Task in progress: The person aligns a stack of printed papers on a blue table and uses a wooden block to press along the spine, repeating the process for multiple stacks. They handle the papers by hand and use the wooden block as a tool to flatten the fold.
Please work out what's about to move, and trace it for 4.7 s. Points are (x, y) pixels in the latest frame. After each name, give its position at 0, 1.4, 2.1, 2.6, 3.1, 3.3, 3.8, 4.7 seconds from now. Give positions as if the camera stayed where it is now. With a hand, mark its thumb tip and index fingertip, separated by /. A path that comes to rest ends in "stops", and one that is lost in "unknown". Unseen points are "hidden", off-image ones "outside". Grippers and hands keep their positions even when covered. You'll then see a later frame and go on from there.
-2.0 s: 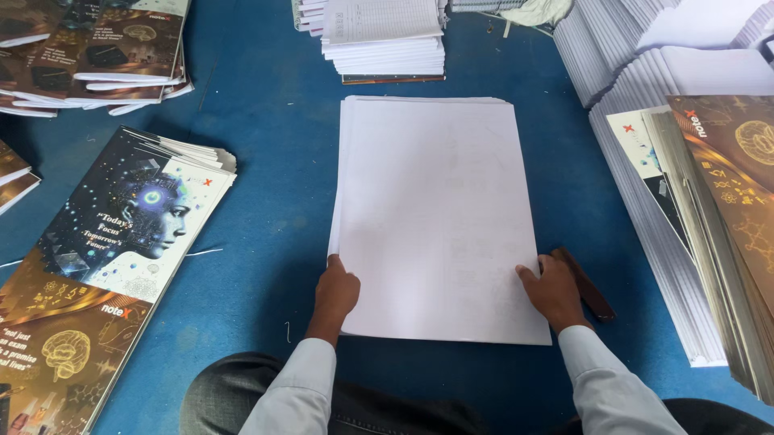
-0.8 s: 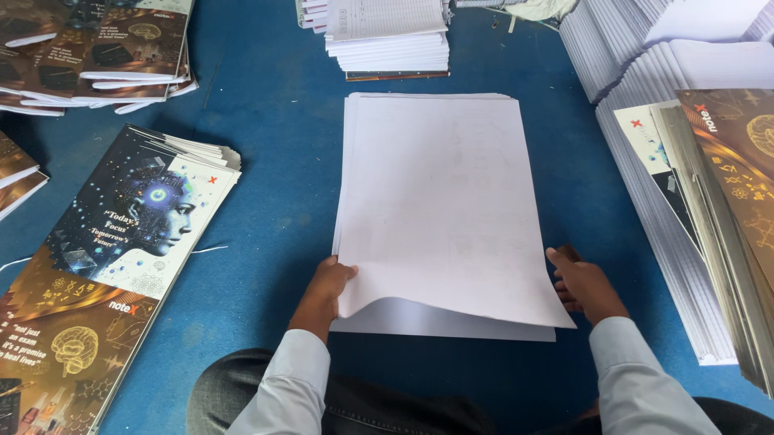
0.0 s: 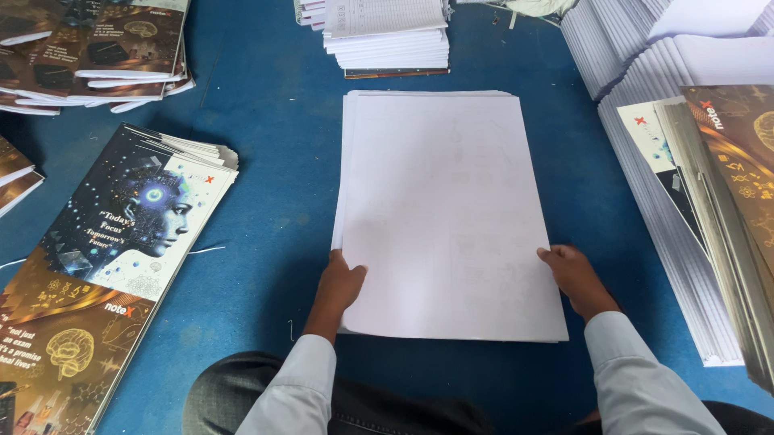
printed white paper sheets: (444, 211) (446, 205) (476, 207) (462, 207) (450, 205) (446, 206) (442, 203) (436, 203)
left hand: (360, 268)/(337, 251) (344, 217)/(344, 222) (379, 219)/(377, 223) (388, 224)/(386, 225) (401, 216)/(402, 216) (414, 207)/(403, 215) (411, 208)/(403, 213) (389, 206)/(382, 203)
right hand: (539, 250)/(545, 254) (542, 218)/(546, 223) (569, 202)/(572, 210) (519, 200)/(524, 205) (441, 213)/(449, 219) (419, 213)/(429, 220) (410, 213)/(423, 223) (465, 195)/(479, 172)

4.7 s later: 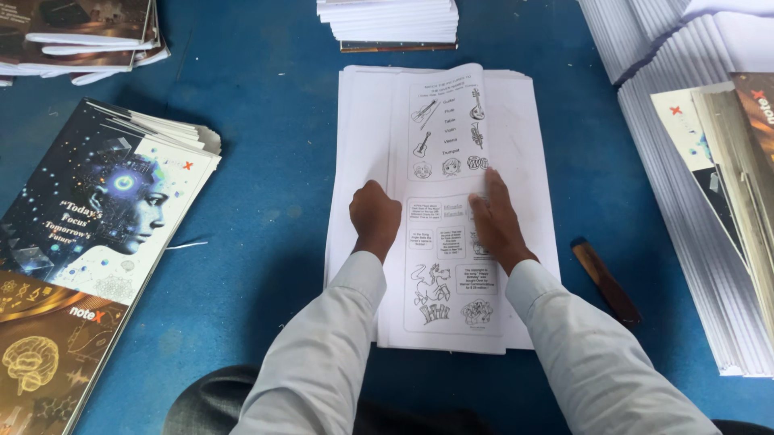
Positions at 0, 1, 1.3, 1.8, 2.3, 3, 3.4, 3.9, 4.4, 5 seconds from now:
dark brown wooden block: (606, 283) (606, 283) (606, 283) (606, 283) (605, 278) (603, 270) (515, 184) (482, 208) (482, 129) (483, 70)
left hand: (389, 203)/(381, 200) (387, 200)/(385, 200) (387, 200)/(386, 200) (387, 195)/(386, 173) (420, 215)/(408, 193) (423, 219)/(423, 176) (422, 221)/(421, 177) (417, 223)/(415, 181) (419, 221)/(417, 178) (418, 206)/(422, 170)
right hand: (474, 195)/(490, 168) (464, 202)/(483, 172) (463, 201)/(484, 171) (464, 199)/(485, 169) (540, 208)/(537, 198) (591, 270)/(605, 261) (520, 190)/(505, 166) (484, 218)/(470, 197) (486, 142)/(478, 120) (482, 84)/(486, 65)

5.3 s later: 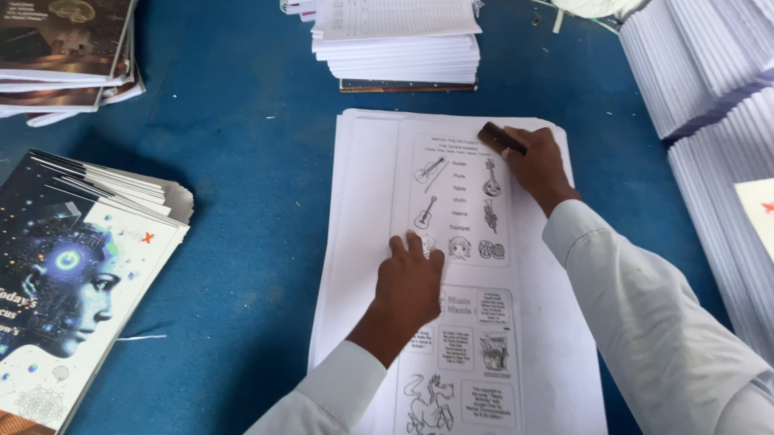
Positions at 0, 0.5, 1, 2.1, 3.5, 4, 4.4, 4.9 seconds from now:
printed white paper sheets: (450, 283) (450, 286) (448, 291) (451, 285) (449, 296) (440, 289) (423, 302) (305, 309)
dark brown wooden block: (508, 143) (515, 231) (528, 308) outside outside outside outside outside
left hand: (425, 294)/(430, 257) (429, 309)/(429, 258) (426, 310)/(426, 258) (427, 287)/(425, 253) (514, 333)/(485, 301) (494, 297)/(481, 265) (441, 265)/(436, 258) (267, 255)/(278, 230)
right hand: (506, 154)/(508, 132) (507, 220)/(503, 193) (504, 270)/(498, 241) (514, 422)/(493, 387) (615, 372)/(612, 337) (610, 360)/(624, 332) (590, 366)/(602, 333) (532, 385)/(542, 341)

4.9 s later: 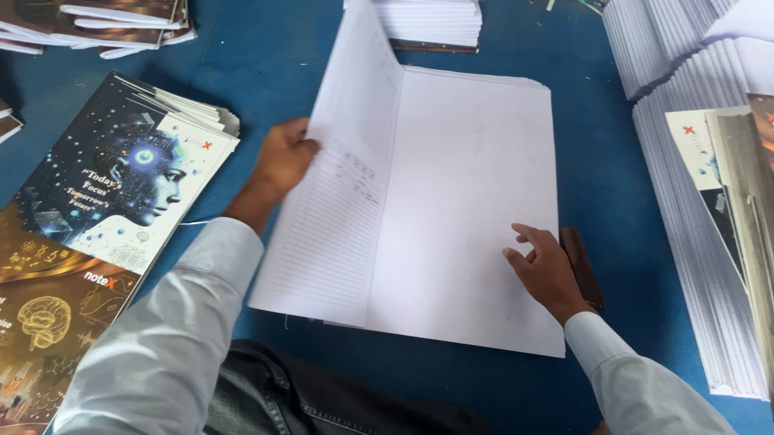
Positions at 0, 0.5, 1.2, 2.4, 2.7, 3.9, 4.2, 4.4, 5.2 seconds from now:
printed white paper sheets: (345, 175) (262, 188) stops
left hand: (316, 144)/(324, 129) (222, 172)/(220, 159) (335, 202)/(327, 199) (362, 211)/(345, 199) (415, 239)/(403, 235) (399, 295)/(396, 303) (341, 267)/(336, 270) (338, 256)/(337, 263) (352, 195)/(347, 198)
right hand: (506, 252)/(516, 225) (513, 254)/(527, 232) (537, 248)/(550, 248) (554, 233)/(560, 226) (539, 248)/(551, 241) (549, 260)/(547, 251) (544, 264)/(543, 260) (541, 265)/(541, 264) (558, 227)/(560, 228)

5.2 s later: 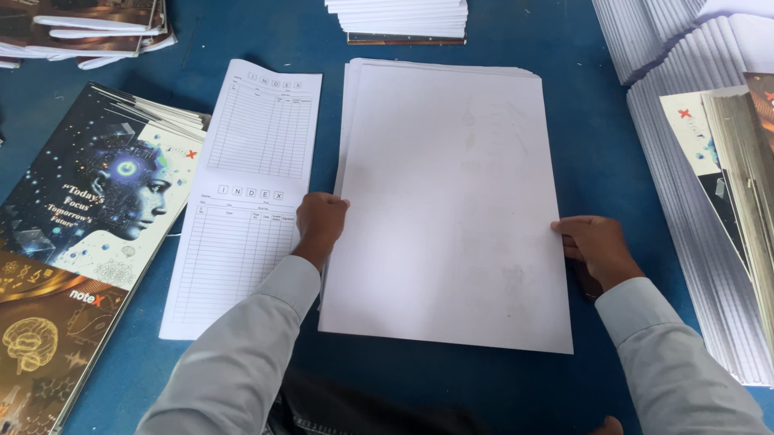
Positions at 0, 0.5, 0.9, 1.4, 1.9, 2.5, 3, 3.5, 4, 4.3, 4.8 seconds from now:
printed white paper sheets: (449, 202) (460, 201) (478, 203) (451, 200) (448, 199) (449, 195) (437, 188) (432, 190) (431, 190) stops
left hand: (345, 202)/(340, 205) (351, 204)/(347, 209) (370, 204)/(368, 210) (377, 204)/(376, 211) (396, 207)/(397, 205) (422, 193)/(416, 196) (395, 190)/(387, 193) (383, 191)/(381, 194) (388, 192)/(376, 192) stops
right hand: (557, 224)/(559, 225) (566, 212)/(568, 217) (583, 206)/(589, 213) (510, 194)/(514, 203) (442, 205)/(449, 214) (418, 200)/(424, 209) (452, 197)/(480, 160) (445, 200)/(472, 165) (465, 183)/(476, 162) stops

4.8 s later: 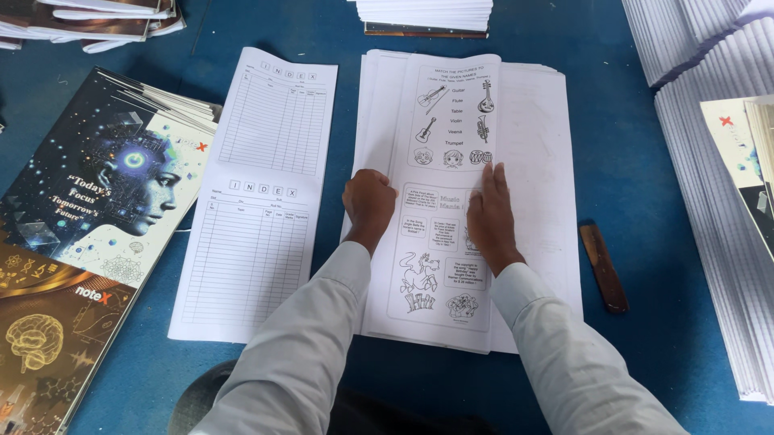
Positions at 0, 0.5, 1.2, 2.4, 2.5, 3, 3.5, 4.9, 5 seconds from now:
dark brown wooden block: (602, 267) (602, 267) (602, 267) (602, 267) (602, 267) (604, 261) (605, 255) (488, 172) (490, 157)
left hand: (393, 189)/(384, 184) (392, 190)/(385, 185) (392, 191)/(385, 186) (389, 187)/(392, 155) (394, 185)/(401, 161) (417, 207)/(410, 181) (418, 213)/(416, 161) (415, 216)/(416, 173) (415, 215)/(416, 173)
right hand: (478, 190)/(490, 164) (476, 192)/(488, 166) (477, 191)/(488, 165) (470, 198)/(485, 170) (471, 196)/(485, 168) (561, 215)/(565, 194) (590, 238)/(605, 230) (490, 185)/(487, 164) (492, 169)/(490, 148)

